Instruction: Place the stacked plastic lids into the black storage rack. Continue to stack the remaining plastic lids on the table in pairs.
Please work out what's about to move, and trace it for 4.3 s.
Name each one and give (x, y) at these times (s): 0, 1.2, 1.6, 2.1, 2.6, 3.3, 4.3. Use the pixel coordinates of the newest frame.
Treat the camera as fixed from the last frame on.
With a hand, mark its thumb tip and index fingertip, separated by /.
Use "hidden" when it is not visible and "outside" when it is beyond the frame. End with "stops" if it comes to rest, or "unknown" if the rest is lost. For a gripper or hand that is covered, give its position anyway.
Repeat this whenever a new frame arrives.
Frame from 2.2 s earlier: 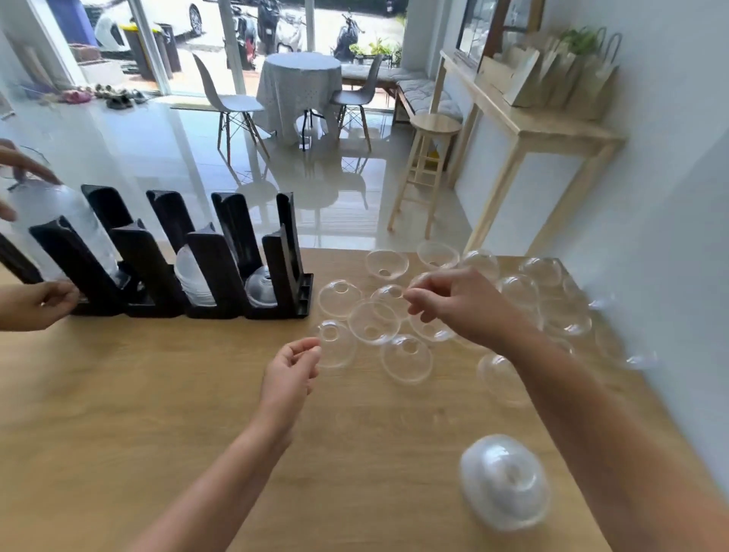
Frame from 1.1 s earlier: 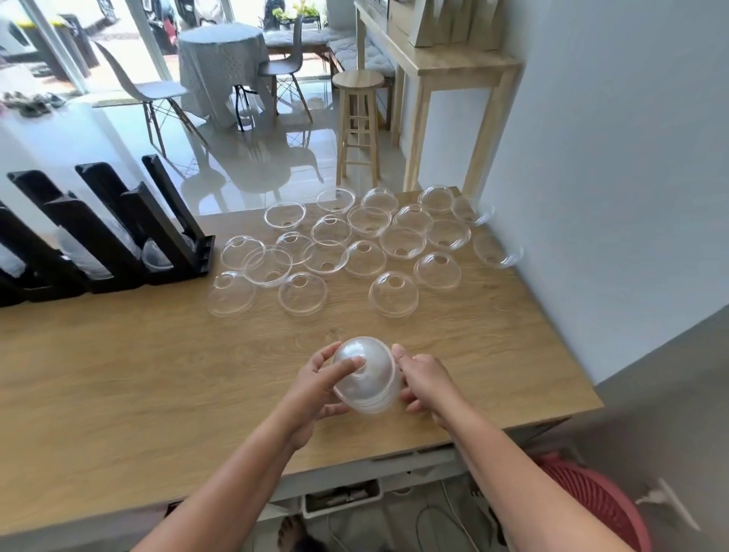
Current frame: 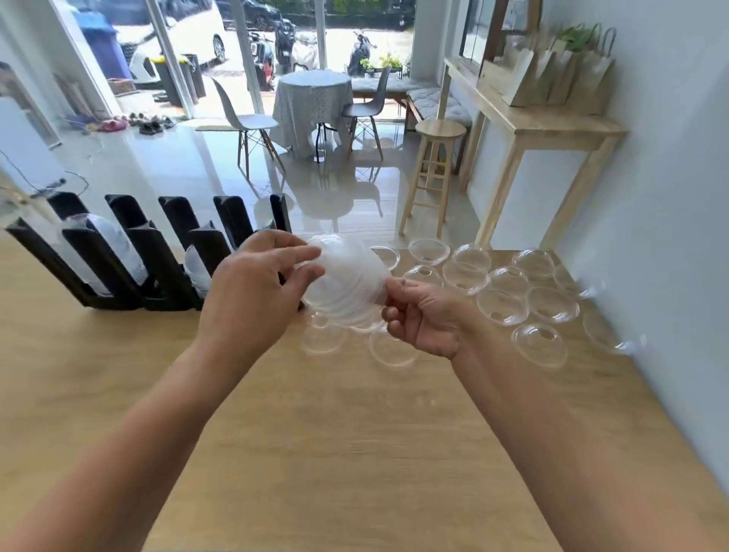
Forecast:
stack of clear dome lids: (344, 279) (246, 212) (256, 248) (255, 273) stops
clear dome lid: (322, 335) (322, 335) (322, 335) (322, 335) (322, 335) (324, 334) (393, 424)
clear dome lid: (394, 346) (394, 346) (394, 346) (394, 346) (394, 346) (391, 341) (468, 433)
left hand: (320, 264)/(319, 246) (239, 189)/(234, 181) (259, 218)/(260, 214) (247, 231)/(260, 238) (247, 186)/(252, 187) (329, 346)/(319, 325) (400, 451)/(390, 416)
right hand: (382, 285)/(383, 290) (280, 227)/(273, 222) (290, 262)/(285, 257) (292, 273)/(288, 271) (328, 254)/(323, 253) (366, 331)/(361, 321) (504, 423)/(492, 422)

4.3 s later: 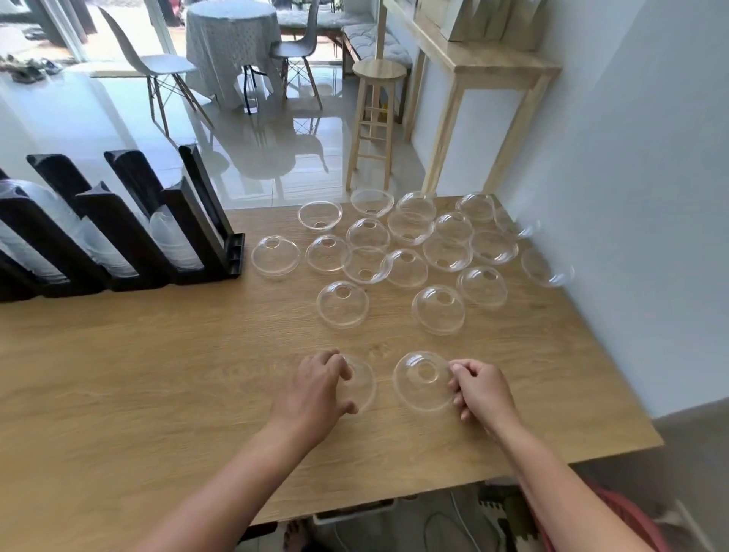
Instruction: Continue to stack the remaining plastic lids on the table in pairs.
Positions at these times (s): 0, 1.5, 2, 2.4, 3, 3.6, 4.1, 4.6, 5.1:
clear dome lid: (342, 304) (352, 379) (338, 359) (338, 359) (338, 359) hidden hidden hidden hidden
clear dome lid: (439, 308) (417, 378) (410, 353) (410, 353) (410, 353) hidden hidden hidden hidden
clear dome lid: (367, 265) (367, 265) (367, 265) (369, 265) (341, 281) (339, 354) (338, 349) (331, 347) (331, 347)
clear dome lid: (404, 269) (404, 269) (404, 269) (405, 268) (403, 274) (412, 350) (394, 339) stops
left hand: (358, 409)/(345, 377) (363, 400)/(351, 380) (355, 316)/(350, 297) (359, 286)/(360, 276) (308, 268)/(320, 276) (318, 321)/(310, 305) (360, 374)/(339, 314) (290, 263)/(274, 238) (291, 261)/(278, 260)
right hand: (456, 367)/(445, 368) (407, 393)/(423, 371) (412, 316)/(426, 301) (401, 270)/(409, 255) (400, 276)/(415, 278) (406, 360)/(423, 345) (391, 367)/(402, 327) (345, 266)/(352, 245) (323, 266)/(335, 262)

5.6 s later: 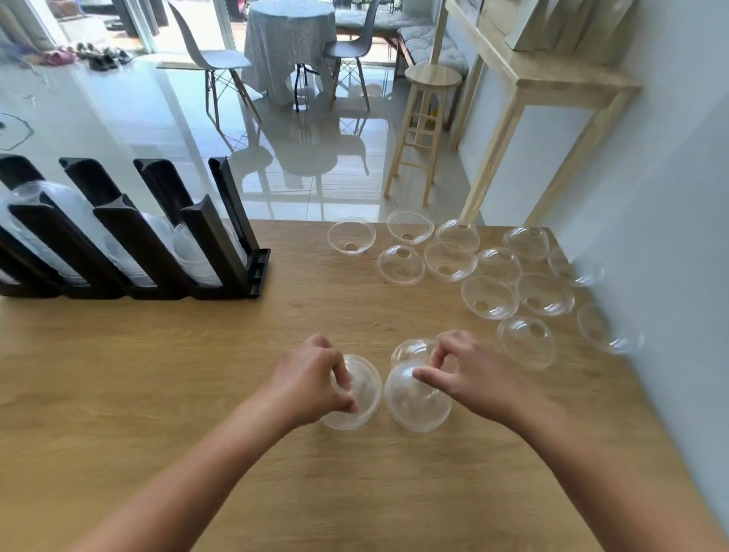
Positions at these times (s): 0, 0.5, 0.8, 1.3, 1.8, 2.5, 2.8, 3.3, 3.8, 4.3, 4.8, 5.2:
clear dome lid: (417, 362) (415, 392) (418, 392) (418, 392) (418, 392) hidden hidden hidden hidden hidden hidden hidden
clear dome lid: (351, 236) (351, 236) (351, 236) (354, 236) (349, 254) (347, 373) (344, 385) (348, 384) (364, 392) (364, 392) (364, 392) hidden
clear dome lid: (401, 264) (401, 264) (401, 264) (398, 263) (390, 276) (415, 385) (416, 390) (415, 387) (421, 388) (421, 388) (421, 388) hidden
clear dome lid: (490, 296) (490, 296) (490, 296) (490, 296) (490, 296) (490, 296) (490, 296) (490, 296) (490, 296) (487, 305) (445, 294) (357, 367)
clear dome lid: (526, 341) (526, 341) (526, 341) (526, 341) (526, 341) (526, 341) (526, 341) (526, 341) (526, 341) (527, 351) (500, 341) (424, 380)
left hand: (360, 407)/(344, 387) (355, 410)/(345, 387) (359, 341)/(347, 318) (347, 260)/(347, 237) (341, 252)/(341, 256) (321, 354)/(338, 351) (317, 356)/(328, 347) (358, 417)/(355, 345) (428, 325)/(435, 300) (474, 327)/(476, 317) (429, 286)/(429, 288) (334, 349)/(345, 350)
right hand: (413, 374)/(436, 373) (405, 407)/(422, 383) (408, 340)/(423, 330) (389, 270)/(406, 257) (380, 284)/(395, 280) (411, 390)/(434, 387) (405, 401)/(427, 368) (403, 408)/(421, 354) (515, 354)/(537, 332) (519, 356)/(534, 347) (495, 355)/(515, 353) (420, 388)/(439, 373)

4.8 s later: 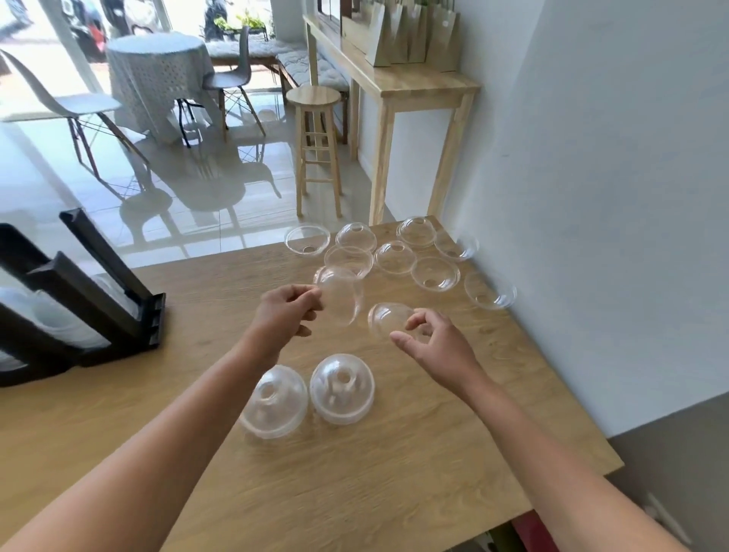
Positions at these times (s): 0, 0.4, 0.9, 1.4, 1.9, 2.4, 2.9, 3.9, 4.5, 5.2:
clear dome lid: (338, 295) (270, 387) (262, 400) (272, 392) (272, 392) (272, 392) (272, 392) hidden hidden hidden
clear dome lid: (394, 323) (335, 379) (334, 386) (340, 386) (340, 386) (340, 386) (340, 386) hidden hidden hidden
clear dome lid: (306, 239) (306, 239) (306, 239) (306, 239) (306, 239) (305, 245) (318, 268) (274, 390) (277, 389) (273, 394)
clear dome lid: (347, 261) (347, 261) (347, 261) (347, 261) (347, 261) (351, 270) (356, 281) (343, 380) stops
left hand: (320, 291)/(321, 293) (242, 376)/(254, 373) (278, 414)/(263, 361) (292, 406)/(283, 345) (293, 265)/(299, 238) (300, 268)/(301, 251) (309, 262)/(307, 258) (239, 360)/(239, 359) (292, 419)/(276, 351) (337, 259)/(333, 235)
right hand: (391, 337)/(407, 330) (330, 387)/(345, 369) (323, 413)/(327, 347) (321, 392)/(326, 338) (353, 287)/(351, 264) (354, 284)/(354, 283) (366, 282)/(364, 281) (368, 360)/(363, 359) (330, 412)/(331, 344) (382, 253)/(397, 238)

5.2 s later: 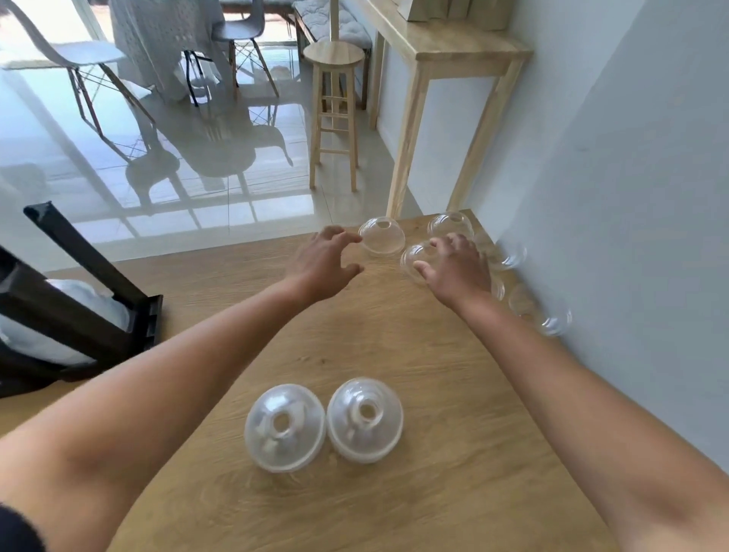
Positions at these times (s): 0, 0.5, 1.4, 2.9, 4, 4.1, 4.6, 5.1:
clear dome lid: (380, 236) (378, 240) (286, 429) hidden hidden hidden hidden hidden
clear dome lid: (420, 261) (410, 266) (365, 411) (361, 420) hidden hidden hidden hidden
clear dome lid: (492, 287) (492, 287) (492, 287) (483, 288) (279, 417) (279, 422) (288, 424) (293, 424)
clear dome lid: (539, 308) (539, 308) (539, 308) (534, 312) (369, 393) (370, 397) (367, 404) (363, 416)
left hand: (363, 266)/(359, 235) (387, 244)/(378, 234) (301, 442)/(283, 426) (467, 303)/(467, 299) (239, 388)/(257, 384) (240, 392)/(258, 388) (256, 382)/(258, 375) (312, 464)/(298, 392)
right hand: (416, 261)/(434, 241) (405, 266)/(420, 252) (357, 433)/(380, 413) (544, 343)/(536, 327) (407, 370)/(393, 375) (404, 374)/(393, 380) (403, 379)/(394, 387) (344, 447)/(361, 369)

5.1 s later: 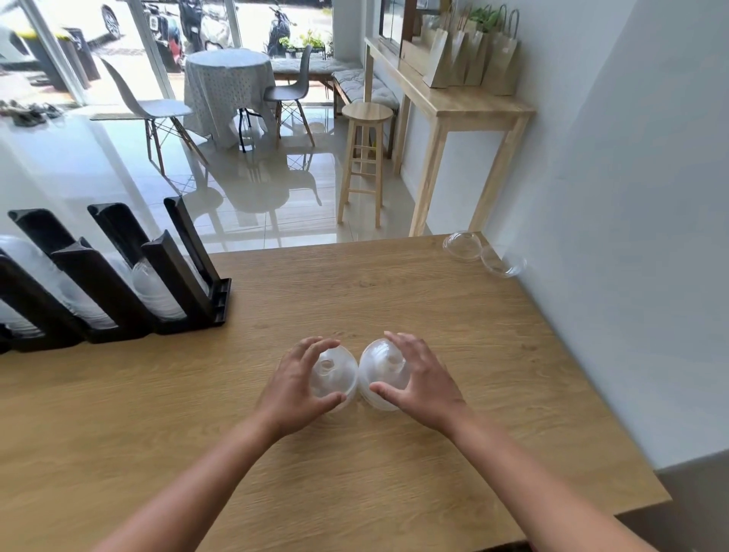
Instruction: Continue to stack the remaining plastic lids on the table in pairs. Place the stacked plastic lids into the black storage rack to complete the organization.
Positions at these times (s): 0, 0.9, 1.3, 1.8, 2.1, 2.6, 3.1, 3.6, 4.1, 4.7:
clear dome lid: (462, 245) (462, 245) (462, 245) (461, 255) (444, 259) (348, 312) (332, 365) (333, 363) (326, 364) (326, 365)
clear dome lid: (503, 261) (503, 261) (503, 261) (503, 262) (494, 268) (416, 325) (400, 361) (396, 360) (389, 368) (389, 368)
left hand: (347, 397)/(339, 342) (420, 285)/(421, 266) (467, 257)/(468, 226) (465, 258)/(458, 250) (445, 268)/(435, 257) (352, 326)/(339, 308) (342, 375)/(330, 339) (345, 397)/(339, 329) (279, 346)/(280, 360) (301, 356)/(318, 373)
right hand: (372, 385)/(387, 330) (489, 295)/(497, 280) (500, 293)/(504, 263) (506, 282)/(504, 280) (503, 269)/(501, 272) (431, 305)/(421, 314) (419, 334)/(414, 341) (387, 382)/(385, 326) (321, 338)/(330, 319) (330, 349)/(342, 340)

